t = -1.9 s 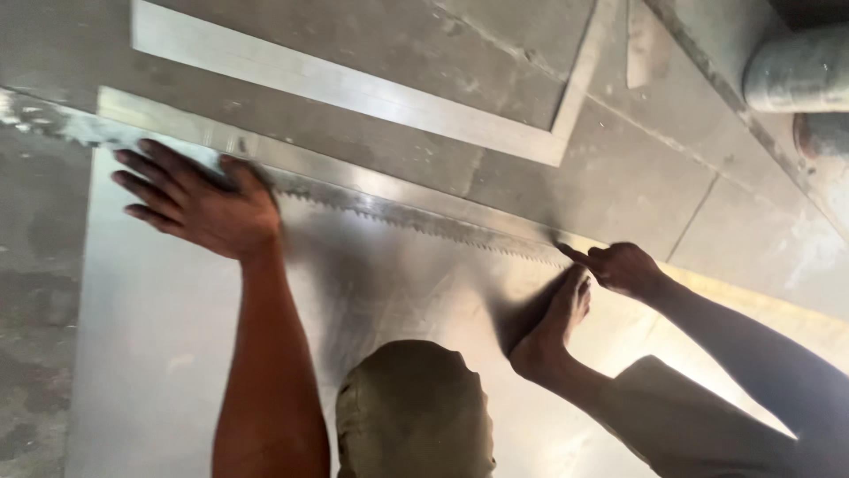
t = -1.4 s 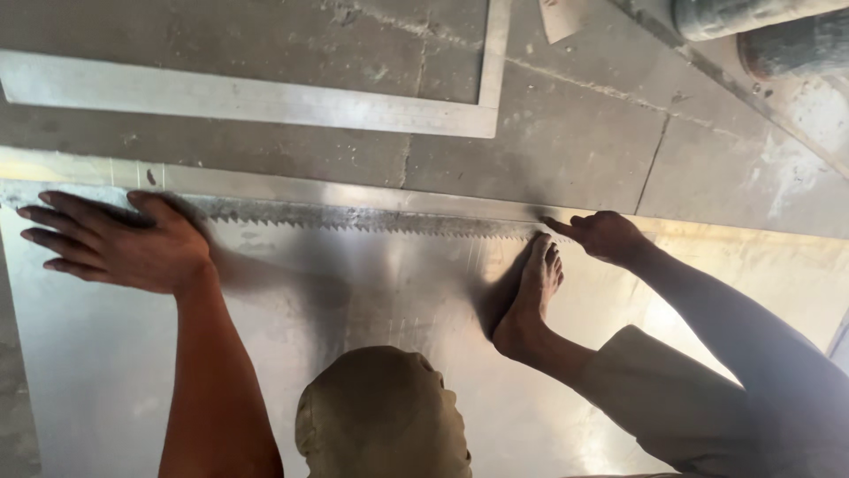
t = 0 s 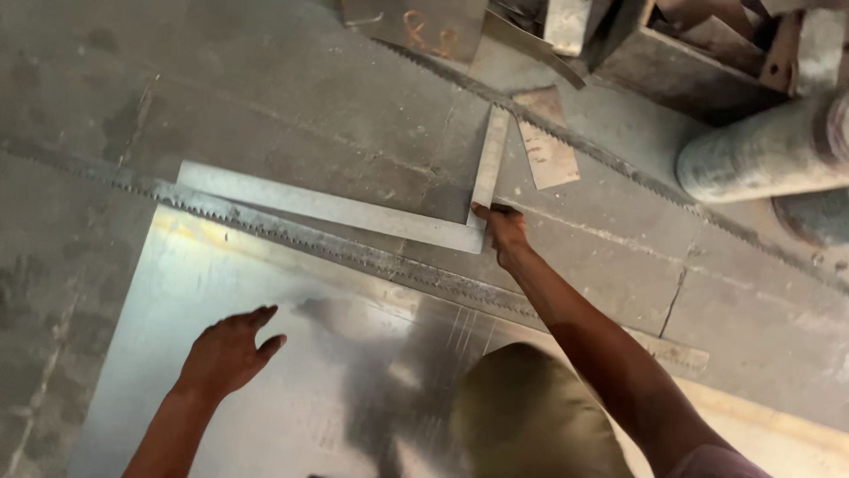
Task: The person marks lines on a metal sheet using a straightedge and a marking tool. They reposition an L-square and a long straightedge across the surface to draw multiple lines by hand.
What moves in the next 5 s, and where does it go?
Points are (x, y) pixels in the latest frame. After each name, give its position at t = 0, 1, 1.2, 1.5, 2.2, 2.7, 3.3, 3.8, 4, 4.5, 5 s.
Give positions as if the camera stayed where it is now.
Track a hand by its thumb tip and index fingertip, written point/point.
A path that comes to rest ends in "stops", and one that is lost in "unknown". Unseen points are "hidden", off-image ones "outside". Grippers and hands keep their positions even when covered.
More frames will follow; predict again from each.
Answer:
metal L-square: (385, 220) (432, 396) (439, 378) (445, 378) (441, 380) (442, 377) (457, 415) (460, 406) (459, 406) (458, 402) (192, 457)
thin yellow marking tool: hidden (442, 278) (485, 277) (521, 299) (478, 320) (470, 312) (500, 299) (452, 308) (490, 324) (500, 327) (449, 247)
left hand: (281, 337)/(269, 305) (411, 475)/(383, 476) (415, 458)/(385, 457) (422, 455)/(395, 459) (419, 456)/(393, 462) (419, 457)/(393, 463) outside (421, 471)/outside (422, 469)/outside (418, 468)/outside outside
right hand: (471, 203)/(476, 212) (436, 294)/(424, 274) (480, 283)/(471, 273) (518, 300)/(501, 295) (478, 323)/(471, 318) (478, 313)/(478, 312) (510, 296)/(497, 290) (465, 309)/(440, 302) (501, 326)/(472, 319) (519, 329)/(492, 319) (458, 251)/(436, 234)

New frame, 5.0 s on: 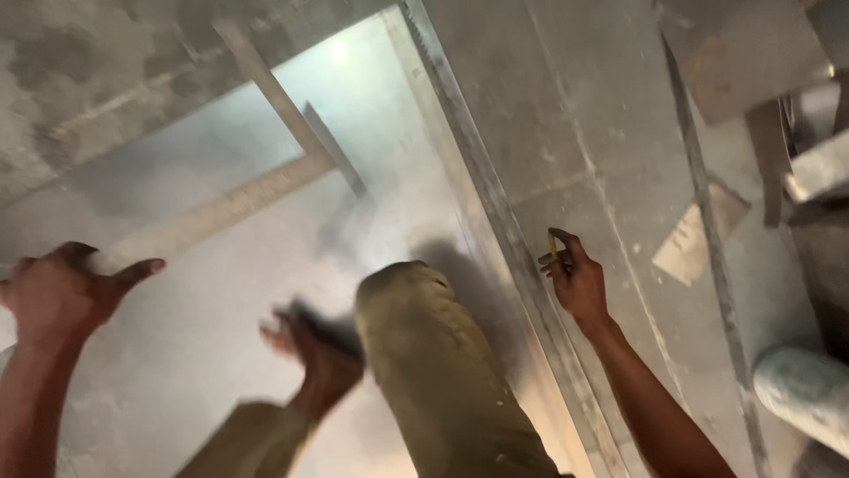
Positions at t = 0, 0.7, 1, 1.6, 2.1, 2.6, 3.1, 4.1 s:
metal L-square: (245, 199) (333, 97) (340, 101) (337, 95) stops
thin yellow marking tool: (553, 247) (443, 78) (429, 94) (419, 96) (406, 64) (405, 60) hidden hidden
left hand: (154, 268)/(90, 268) (286, 129)/(269, 116) (288, 134)/(270, 121) (288, 128)/(273, 117) (288, 127)/(272, 115) (286, 130)/(269, 119) (288, 126)/(272, 112) (291, 126)/(273, 110)
right hand: (556, 256)/(553, 230) (445, 78)/(443, 69) (425, 95)/(425, 89) (420, 101)/(418, 87) (407, 71)/(407, 60) (404, 67)/(405, 56) (439, 119)/(439, 124) (430, 137)/(433, 140)

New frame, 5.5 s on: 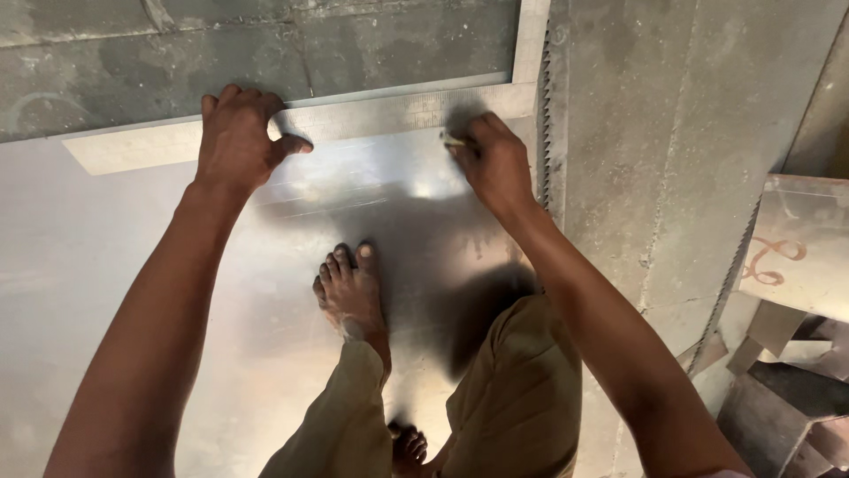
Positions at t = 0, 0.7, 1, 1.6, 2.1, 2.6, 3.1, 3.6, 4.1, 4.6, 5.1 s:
metal L-square: (391, 116) (390, 114) (389, 113) (391, 174) (394, 183) stops
thin yellow marking tool: (452, 139) (448, 133) (448, 131) (486, 219) (499, 230) (511, 194) (503, 191) (491, 205) (485, 193) (474, 204) (466, 193)
left hand: (307, 152)/(282, 122) (307, 152)/(281, 118) (306, 152)/(281, 119) (318, 206)/(295, 166) (322, 214)/(298, 185) (321, 214)/(295, 193) (321, 213)/(296, 189) (323, 213)/(303, 177) stops
right hand: (455, 153)/(461, 142) (454, 142)/(457, 134) (458, 139)/(454, 135) (485, 225)/(483, 214) (498, 238)/(498, 226) (509, 201)/(513, 186) (506, 199)/(508, 190) (492, 220)/(497, 210) (491, 200)/(492, 194) (476, 215)/(479, 206) (471, 197)/(472, 192)

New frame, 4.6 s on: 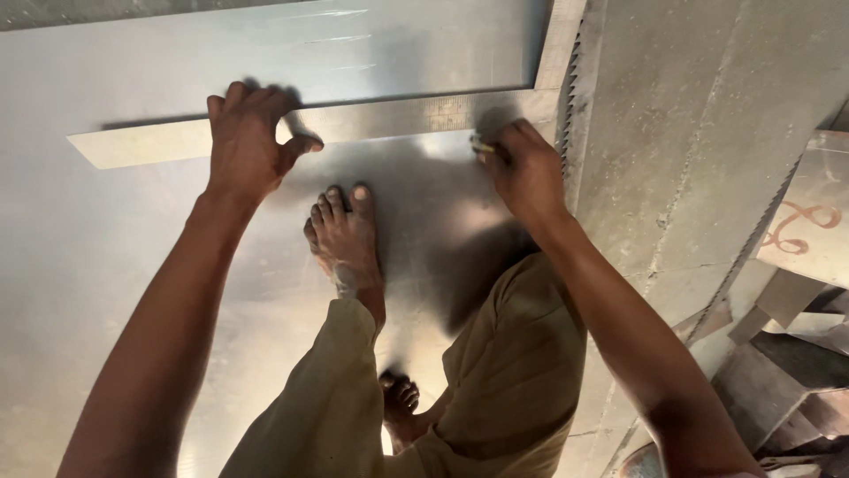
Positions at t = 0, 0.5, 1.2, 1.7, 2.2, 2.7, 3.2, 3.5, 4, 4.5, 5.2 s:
metal L-square: (401, 117) (400, 116) (402, 115) (376, 157) (372, 163) (366, 162) (374, 160) (353, 168) (351, 169) (350, 170) (335, 171)
thin yellow marking tool: (484, 147) (476, 135) (463, 136) (504, 198) (553, 158) (524, 28) (517, 177) (529, 144) (528, 141) (513, 31) (516, 154)
left hand: (320, 146)/(298, 110) (321, 147)/(298, 108) (323, 146)/(302, 109) (298, 161)/(270, 152) (290, 164)/(251, 161) (288, 162)/(249, 162) (294, 159)/(253, 157) (267, 171)/(230, 169) (281, 171)/(234, 168) (276, 171)/(229, 168) (261, 171)/(219, 168)
right hand: (486, 160)/(490, 149) (482, 139)/(484, 134) (467, 144)/(471, 137) (504, 201)/(503, 194) (558, 169)/(561, 156) (529, 59)/(534, 8) (521, 194)/(517, 160) (532, 162)/(536, 144) (528, 161)/(540, 140) (517, 57)/(524, 7) (513, 177)/(523, 138)

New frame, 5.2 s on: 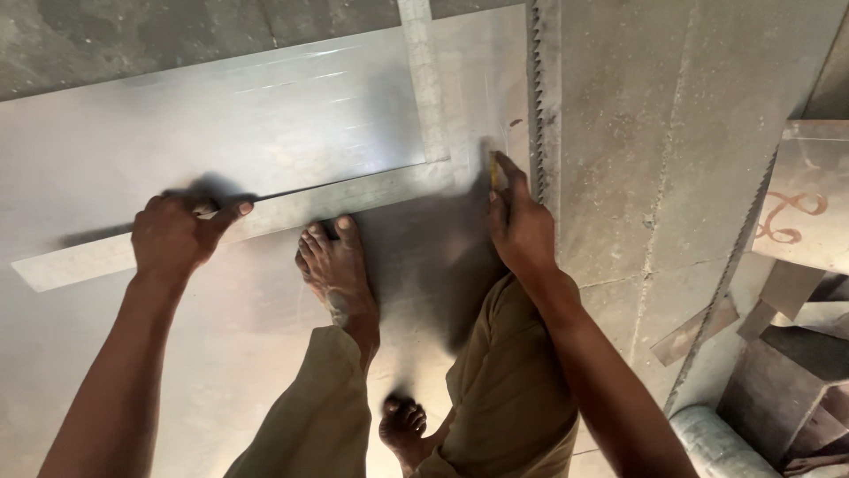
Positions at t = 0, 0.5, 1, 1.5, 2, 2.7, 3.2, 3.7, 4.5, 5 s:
metal L-square: (325, 203) (320, 206) (321, 205) (319, 205) (312, 207) (335, 193) (315, 198) (331, 190) (449, 198) (450, 193)
thin yellow marking tool: (495, 173) (490, 166) (447, 82) (479, 177) (479, 168) hidden hidden (591, 173) (518, 153) (519, 148)
left hand: (252, 210)/(213, 210) (252, 214)/(205, 223) (253, 212)/(206, 219) (243, 214)/(202, 216) (240, 217)/(194, 226) (253, 194)/(216, 200) (248, 202)/(225, 211) (265, 208)/(241, 213) (377, 262)/(357, 280) (378, 264)/(357, 288)
right hand: (494, 195)/(500, 156) (492, 191)/(499, 154) (456, 102)/(451, 58) (482, 201)/(487, 161) (482, 189)/(485, 157) (449, 131)/(437, 91) (543, 94)/(531, 88) (604, 183)/(600, 162) (533, 159)/(527, 148) (532, 152)/(527, 142)

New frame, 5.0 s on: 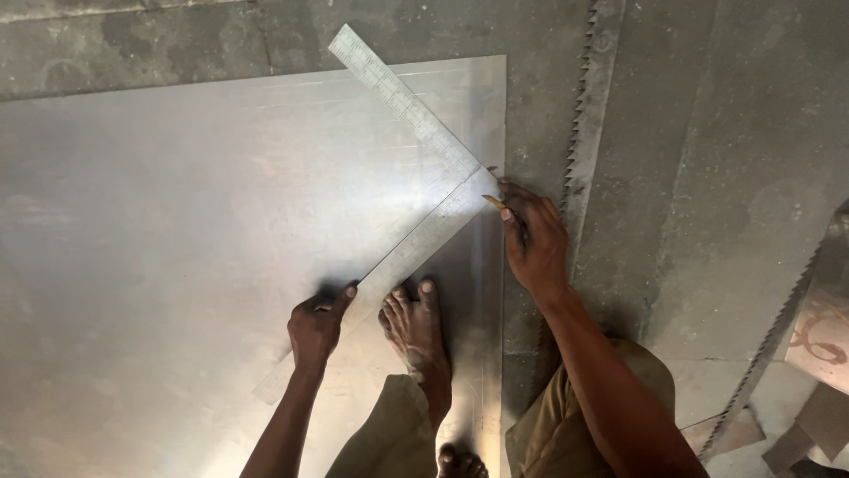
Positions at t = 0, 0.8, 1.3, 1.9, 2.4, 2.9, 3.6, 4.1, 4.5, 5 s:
metal L-square: (430, 235) (432, 238) (436, 233) (437, 232) (438, 232) (435, 234) (434, 232) (430, 238) (437, 251) (438, 252)
thin yellow marking tool: (496, 203) (497, 204) (519, 168) (488, 124) (450, 122) (467, 116) (447, 104) (551, 208) (493, 228) (497, 234)
left hand: (353, 290)/(334, 308) (364, 295)/(345, 310) (363, 293)/(346, 309) (363, 291)/(347, 308) (364, 290)/(348, 308) (366, 289)/(345, 305) (365, 286)/(348, 300) (361, 298)/(345, 307) (371, 308)/(352, 317) (377, 311)/(355, 320)
right hand: (508, 209)/(506, 199) (507, 210)/(506, 201) (527, 182)/(526, 177) (501, 142)/(495, 111) (484, 134)/(446, 109) (503, 144)/(459, 105) (485, 124)/(443, 91) (559, 221)/(558, 196) (513, 225)/(511, 211) (515, 232)/(514, 217)

